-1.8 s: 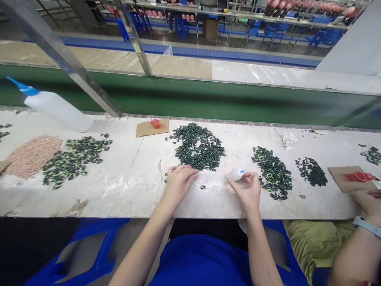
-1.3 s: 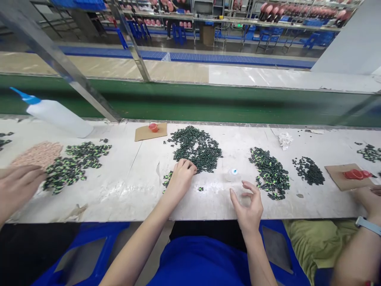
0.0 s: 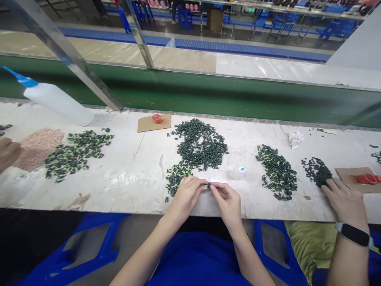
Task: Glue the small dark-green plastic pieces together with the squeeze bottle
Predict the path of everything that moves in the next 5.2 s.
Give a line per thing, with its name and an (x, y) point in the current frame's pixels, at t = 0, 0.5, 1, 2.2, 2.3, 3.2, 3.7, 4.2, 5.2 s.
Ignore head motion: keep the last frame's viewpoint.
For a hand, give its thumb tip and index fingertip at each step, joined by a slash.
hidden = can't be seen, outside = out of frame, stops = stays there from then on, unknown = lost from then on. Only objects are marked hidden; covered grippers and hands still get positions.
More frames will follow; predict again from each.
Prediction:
small glue squeeze bottle with blue tip: (238, 172) (238, 172) (238, 172) (238, 172) (238, 172) (239, 173) (238, 184) (230, 184) (230, 184)
small black and lime-green plastic piece: (208, 186) (211, 189) (214, 195) (218, 201) (219, 201) hidden hidden hidden hidden
small dark-green plastic piece: (210, 185) (212, 189) (215, 195) (220, 201) (220, 201) hidden hidden hidden hidden
left hand: (203, 184)/(209, 185) (208, 191)/(212, 188) (213, 197)/(216, 195) (210, 197)/(221, 200) (210, 198)/(221, 201) (189, 172)/(192, 177) (205, 182)/(207, 183) stops
right hand: (211, 187)/(209, 186) (214, 192)/(212, 192) (216, 198)/(217, 188) (216, 202)/(221, 189) (216, 203)/(220, 190) (231, 178)/(240, 170) (232, 188)/(238, 186) (231, 180)/(232, 186) (230, 181)/(234, 190)

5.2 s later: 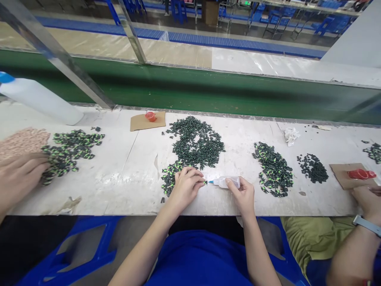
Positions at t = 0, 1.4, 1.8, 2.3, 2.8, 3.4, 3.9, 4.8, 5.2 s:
small glue squeeze bottle with blue tip: (227, 183) (236, 169) stops
small black and lime-green plastic piece: (205, 182) (205, 183) (205, 183) hidden hidden (205, 183) (209, 184) (214, 189) (216, 192)
small dark-green plastic piece: hidden hidden hidden hidden hidden (213, 181) (211, 184) (216, 190) (217, 192)
left hand: (202, 182)/(204, 184) (195, 169)/(196, 169) (194, 168)/(197, 171) (187, 179)/(188, 179) (187, 183)/(192, 180) (203, 183)/(208, 183) (205, 185)/(210, 184) (213, 192)/(216, 189) (216, 195)/(219, 193)
right hand: (227, 179)/(230, 188) (229, 172)/(242, 168) (233, 184)/(244, 178) (198, 166)/(195, 166) (204, 164)/(201, 165) (215, 179)/(213, 184) (212, 184)/(208, 185) (217, 194)/(221, 184) (216, 195)/(221, 187)

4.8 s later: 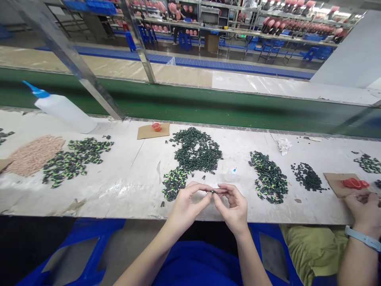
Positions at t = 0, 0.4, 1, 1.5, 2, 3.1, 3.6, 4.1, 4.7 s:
small glue squeeze bottle with blue tip: (231, 174) (231, 174) (231, 174) (231, 174) (232, 176) (231, 185) (225, 186) stops
small black and lime-green plastic piece: (212, 191) (213, 194) (216, 194) (258, 185) hidden hidden hidden hidden hidden
left hand: (210, 194)/(213, 191) (213, 196)/(216, 194) (211, 192)/(218, 195) (191, 185)/(193, 186) (189, 185)/(190, 191) (200, 193)/(203, 190) stops
right hand: (214, 196)/(218, 187) (213, 197)/(218, 189) (216, 196)/(221, 186) (254, 187)/(255, 185) (227, 180)/(233, 176) (232, 181)/(233, 187) (225, 183)/(226, 188) stops

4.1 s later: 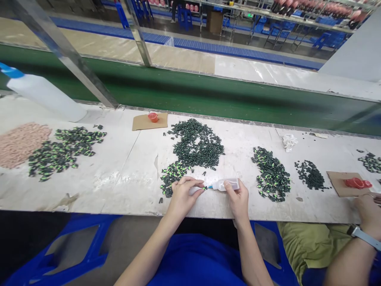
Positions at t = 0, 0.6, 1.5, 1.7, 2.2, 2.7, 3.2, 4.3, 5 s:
small glue squeeze bottle with blue tip: (226, 185) (227, 185) (228, 185) (239, 182) (233, 172) stops
small black and lime-green plastic piece: (205, 188) (205, 188) (206, 188) (206, 187) (205, 187) (206, 187) (208, 187) (214, 195) (248, 187)
small dark-green plastic piece: hidden hidden hidden hidden (192, 169) (212, 186) (209, 187) (215, 195) (250, 187)
left hand: (202, 190)/(204, 184) (202, 190)/(204, 185) (202, 190)/(204, 185) (202, 189)/(206, 185) (193, 170)/(194, 173) (209, 189)/(213, 189) (203, 186)/(208, 187) (211, 198)/(215, 197) (215, 188)/(218, 183)
right hand: (225, 181)/(226, 186) (226, 181)/(227, 187) (229, 181)/(229, 185) (239, 181)/(239, 182) (228, 178)/(241, 170) (212, 189)/(213, 188) (209, 188)/(209, 188) (215, 198)/(216, 194) (251, 190)/(249, 188)

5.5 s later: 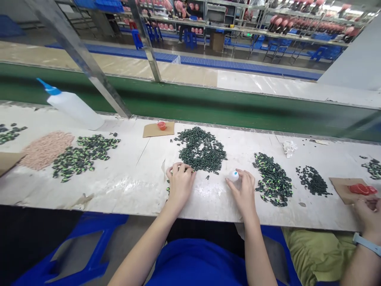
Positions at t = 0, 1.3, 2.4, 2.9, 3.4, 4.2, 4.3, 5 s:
small glue squeeze bottle with blue tip: (233, 176) (229, 189) (230, 189) (230, 189) (240, 180) (234, 178) stops
small dark-green plastic piece: hidden hidden hidden hidden (208, 176) (218, 187) (218, 188) (214, 192)
left hand: (194, 172)/(197, 175) (206, 191)/(208, 186) (206, 191)/(207, 187) (206, 191)/(207, 187) (206, 180)/(208, 180) (216, 188)/(218, 188) (211, 190)/(213, 187) (206, 191)/(212, 193)
right hand: (227, 179)/(233, 174) (227, 184)/(225, 189) (228, 185)/(227, 190) (228, 184)/(227, 190) (234, 183)/(247, 183) (219, 189)/(218, 189) (219, 189)/(217, 189) (215, 194)/(212, 193)

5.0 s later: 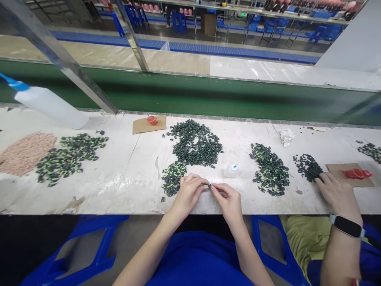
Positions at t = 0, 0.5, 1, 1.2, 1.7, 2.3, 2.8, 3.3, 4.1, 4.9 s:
small glue squeeze bottle with blue tip: (231, 170) (231, 170) (231, 170) (231, 170) (231, 170) (231, 170) (233, 171) (237, 179) (226, 183) (227, 183)
small black and lime-green plastic piece: (209, 186) (211, 190) (212, 194) (211, 196) (213, 197) hidden hidden hidden hidden hidden
small dark-green plastic piece: (211, 186) (213, 189) (213, 194) (212, 195) (214, 196) hidden hidden hidden hidden hidden
left hand: (203, 185)/(209, 186) (207, 188)/(213, 189) (207, 191)/(214, 194) (205, 192)/(213, 195) (208, 194)/(214, 197) (178, 171)/(183, 174) (178, 171)/(181, 176) (207, 189)/(207, 186) (204, 185)/(204, 178) (204, 186)/(203, 179)
right hand: (212, 188)/(208, 187) (213, 192)/(211, 192) (213, 197)/(214, 201) (211, 197)/(214, 202) (211, 198)/(214, 202) (260, 179)/(260, 179) (226, 175)/(234, 173) (244, 176)/(240, 180) (229, 181)/(230, 187) (229, 180)/(231, 188)

